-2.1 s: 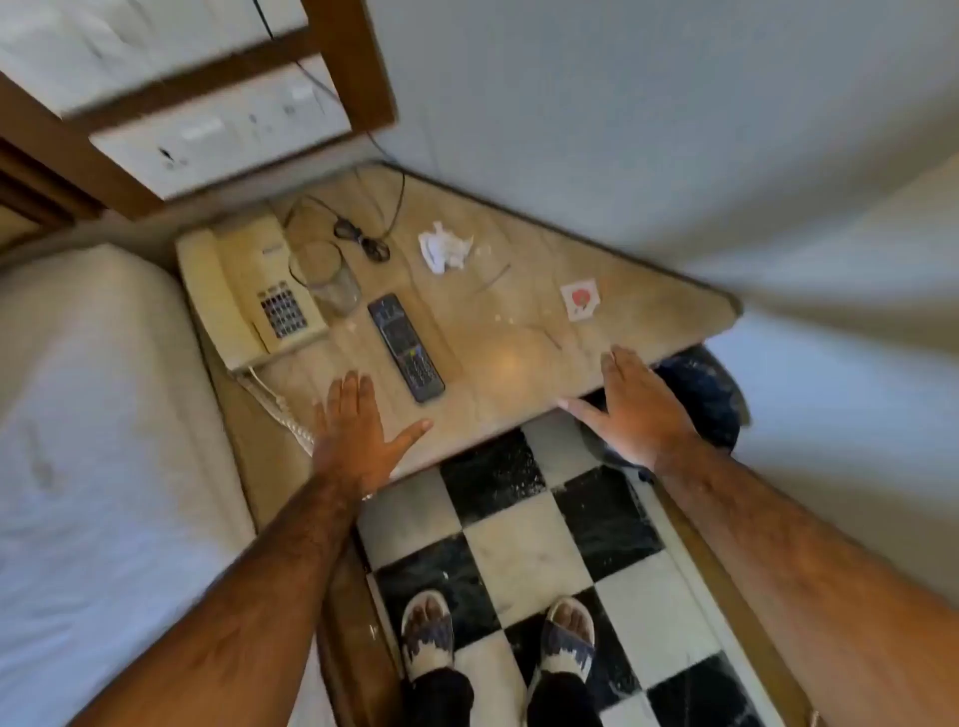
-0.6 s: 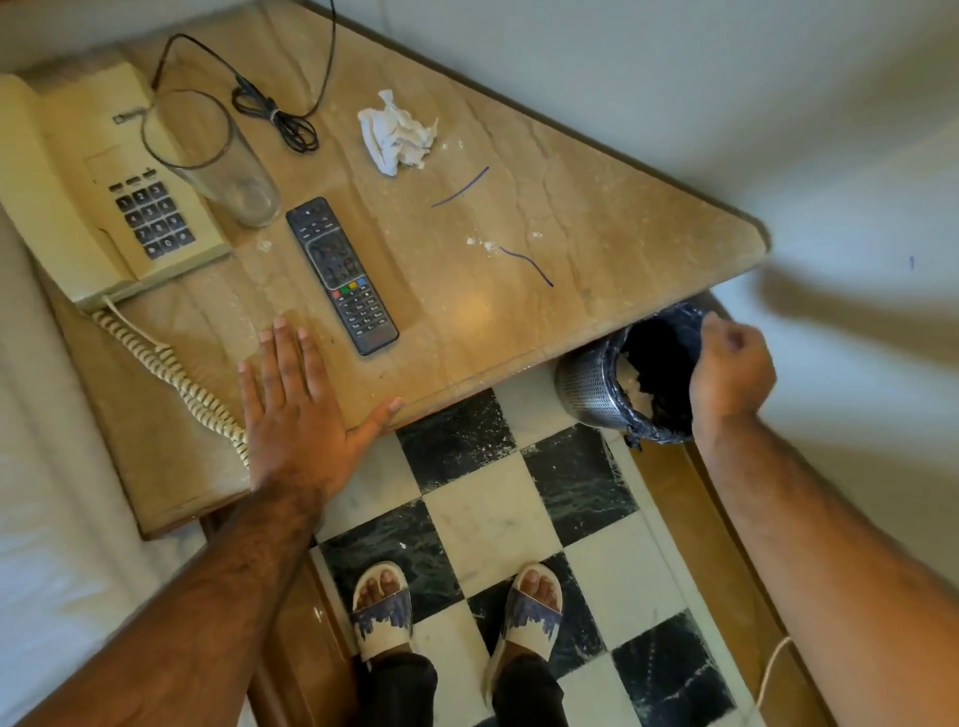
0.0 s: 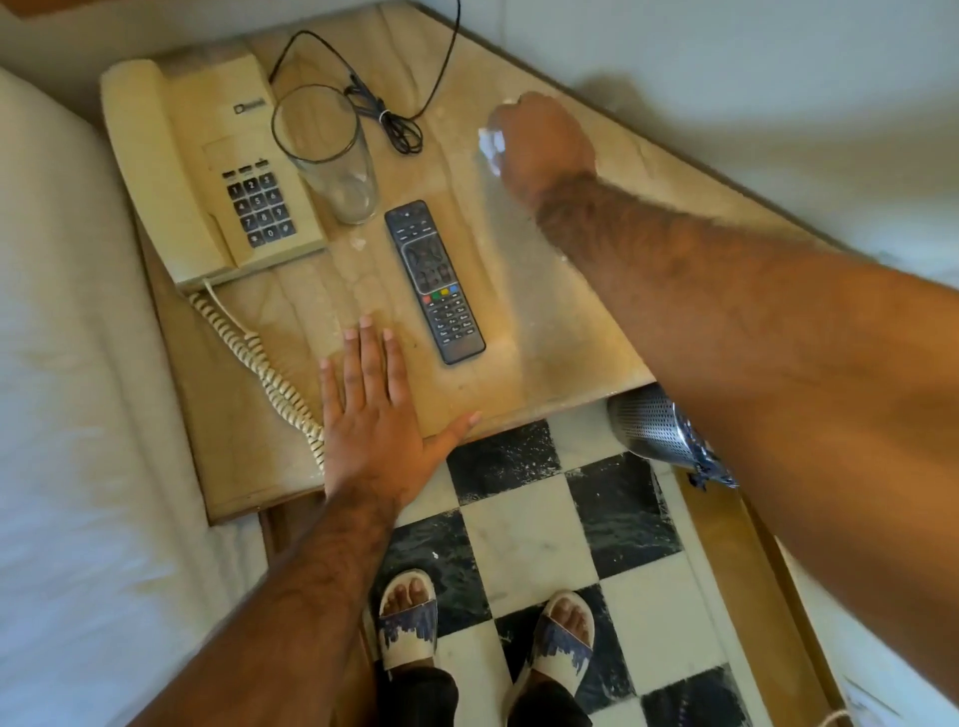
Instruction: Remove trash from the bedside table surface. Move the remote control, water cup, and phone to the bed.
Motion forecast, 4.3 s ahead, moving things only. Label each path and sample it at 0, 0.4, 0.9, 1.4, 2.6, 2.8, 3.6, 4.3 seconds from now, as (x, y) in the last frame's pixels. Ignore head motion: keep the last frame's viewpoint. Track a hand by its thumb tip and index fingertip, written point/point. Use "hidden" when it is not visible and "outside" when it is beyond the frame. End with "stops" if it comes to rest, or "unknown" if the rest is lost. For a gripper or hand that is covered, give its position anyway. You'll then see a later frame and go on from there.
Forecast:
crumpled white tissue: (494, 145) (815, 315) hidden hidden hidden hidden hidden hidden
black remote control: (435, 280) (435, 280) (435, 280) (435, 280) (120, 285) outside outside outside
clear drinking glass: (330, 154) (330, 154) (330, 154) (330, 154) (330, 154) (330, 154) (330, 154) outside
left hand: (470, 409)/(379, 333) (465, 411)/(376, 334) (468, 410)/(378, 333) (474, 414)/(381, 334) (162, 311)/(120, 301) outside (387, 186)/(290, 140) outside
right hand: (491, 137)/(498, 125) (803, 312)/(815, 298) (721, 390)/(744, 376) (482, 388)/(480, 256) (457, 385)/(465, 252) stops

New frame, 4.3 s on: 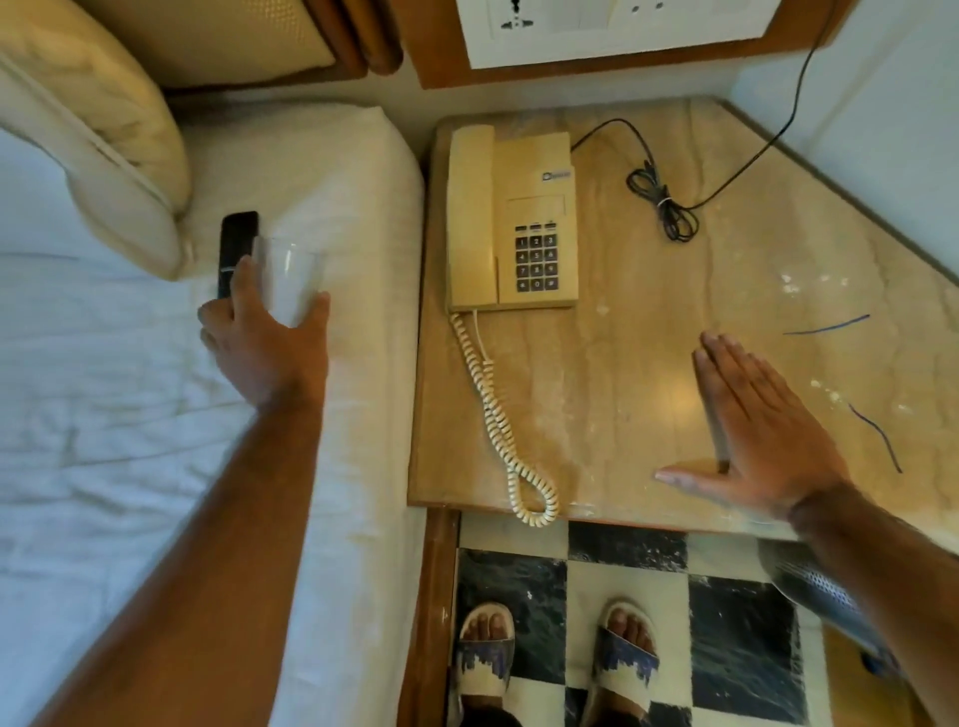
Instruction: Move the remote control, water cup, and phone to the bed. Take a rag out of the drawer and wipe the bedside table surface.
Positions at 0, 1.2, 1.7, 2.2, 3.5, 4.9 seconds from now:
clear drinking glass: (289, 285) (265, 302) stops
beige corded telephone: (512, 220) (496, 336) (248, 499) (235, 467) stops
left hand: (329, 296)/(243, 261) (454, 335)/(460, 340) unknown
right hand: (657, 473)/(705, 348) (544, 325)/(547, 306) (166, 612)/(318, 488) (266, 533)/(331, 443) (582, 508)/(581, 497) (574, 550)/(592, 561)

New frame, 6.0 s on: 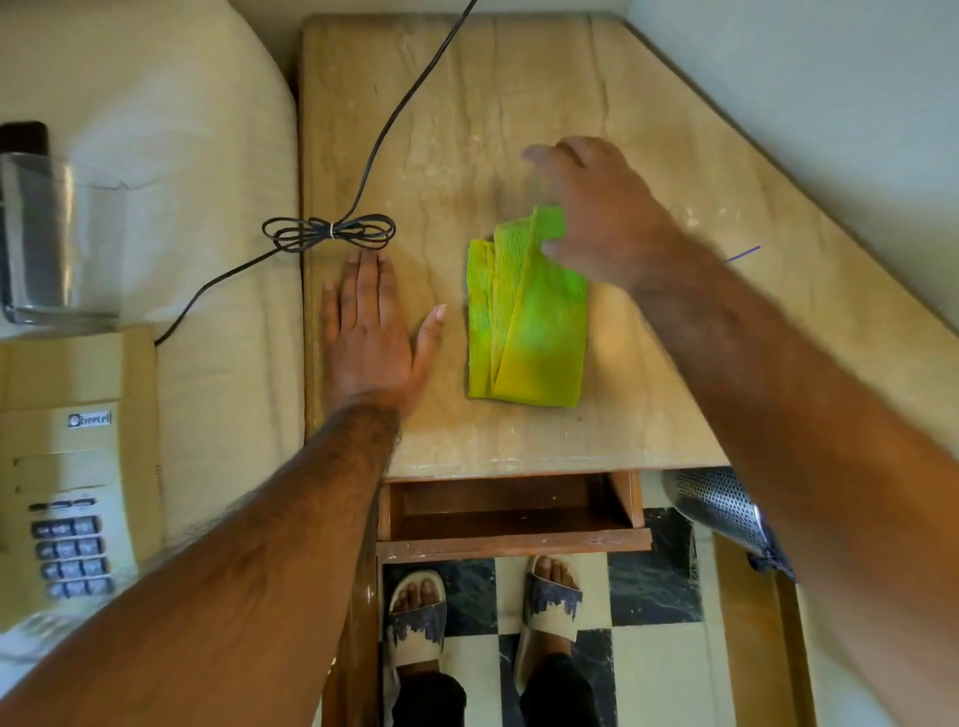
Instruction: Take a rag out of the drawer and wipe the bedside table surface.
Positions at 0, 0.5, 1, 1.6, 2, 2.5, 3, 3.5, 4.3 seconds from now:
wooden drawer: (512, 525) (512, 525) (509, 492) hidden hidden hidden hidden hidden hidden
lime green rag: (527, 312) (531, 306) (531, 306) (531, 306) (506, 305) (491, 319) (592, 359) (567, 265) (673, 159)
right hand: (553, 243)/(539, 157) (636, 550)/(589, 568) (621, 464)/(565, 450) (512, 385)/(522, 352) (470, 391)/(465, 388) (492, 339)/(514, 338) (573, 311)/(549, 295) (475, 289)/(542, 225) (631, 148)/(669, 90)

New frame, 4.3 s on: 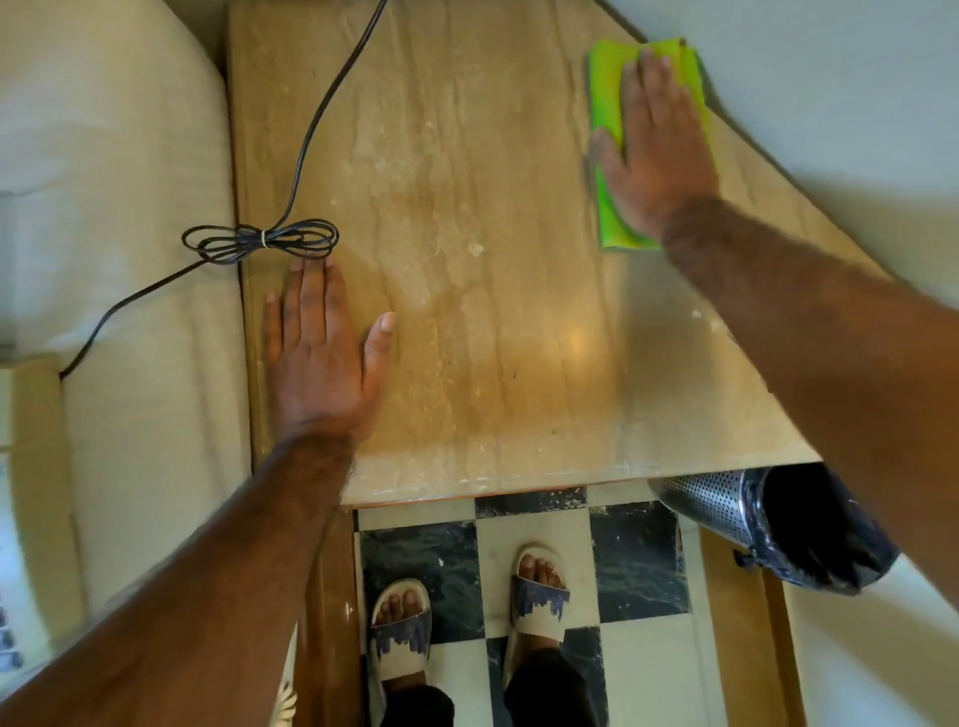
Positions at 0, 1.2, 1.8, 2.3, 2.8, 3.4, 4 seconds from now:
lime green rag: (647, 142) (644, 331) (702, 323) (772, 314) (733, 363) (774, 268) (725, 310)
right hand: (601, 132)/(640, 67) (591, 316)/(632, 252) (682, 292)/(758, 273) (747, 285)/(818, 260) (687, 336)/(750, 298) (736, 253)/(798, 213) (677, 289)/(737, 243)

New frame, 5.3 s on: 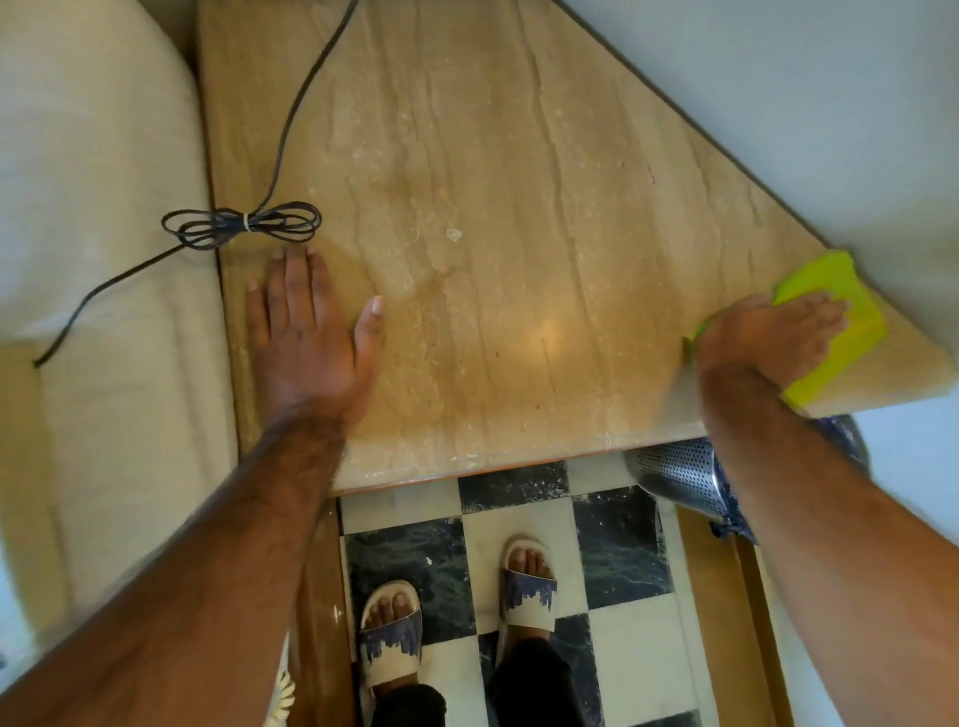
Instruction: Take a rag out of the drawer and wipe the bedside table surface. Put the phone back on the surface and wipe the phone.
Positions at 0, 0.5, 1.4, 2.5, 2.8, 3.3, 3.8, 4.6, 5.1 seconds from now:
beige corded telephone: (15, 495) (15, 495) (15, 495) (112, 524) (398, 150) (321, 110) (333, 134) stops
lime green rag: (794, 330) (316, 137) (680, 245) (674, 240) (674, 240) (674, 240) (698, 222) (576, 213) (265, 131)
left hand: (368, 297)/(302, 253) (365, 298)/(305, 257) (373, 298)/(306, 252) outside (308, 86)/(292, 90) (236, 40)/(244, 80) (335, 105)/(272, 70) (536, 198)/(516, 184) (258, 134)/(157, 86)
right hand: (764, 296)/(827, 293) (279, 170)/(265, 101) (632, 246)/(673, 191) (251, 458)/(257, 430) (524, 163)/(519, 163) (405, 146)/(384, 109) (604, 184)/(626, 152) (559, 255)/(557, 211) (375, 230)/(408, 109)

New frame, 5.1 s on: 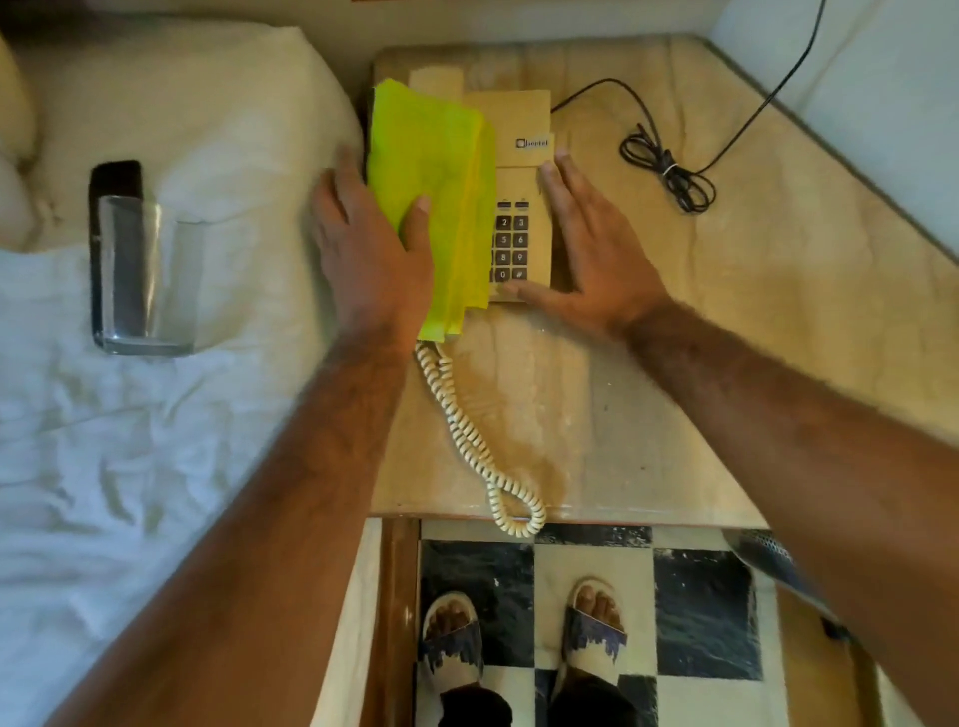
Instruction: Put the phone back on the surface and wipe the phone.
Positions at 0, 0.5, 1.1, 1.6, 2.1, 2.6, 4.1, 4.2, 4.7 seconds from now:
lime green rag: (433, 202) (434, 127) (426, 228) (527, 99) (518, 238) (520, 122) (519, 218) (517, 272) (513, 338)
left hand: (418, 193)/(344, 151) (470, 188)/(430, 117) (423, 311)/(421, 241) (526, 150)/(521, 85) (500, 323)/(507, 248) (510, 193)/(507, 119) (505, 305)/(507, 227) (503, 360)/(507, 281) (568, 375)/(518, 319)
right hand: (505, 279)/(550, 165) (498, 288)/(543, 165) (497, 289)/(546, 165) (502, 282)/(550, 169) (513, 282)/(542, 179) (508, 278)/(551, 173) (517, 278)/(544, 186) (514, 277)/(549, 169) (584, 359)/(624, 297)

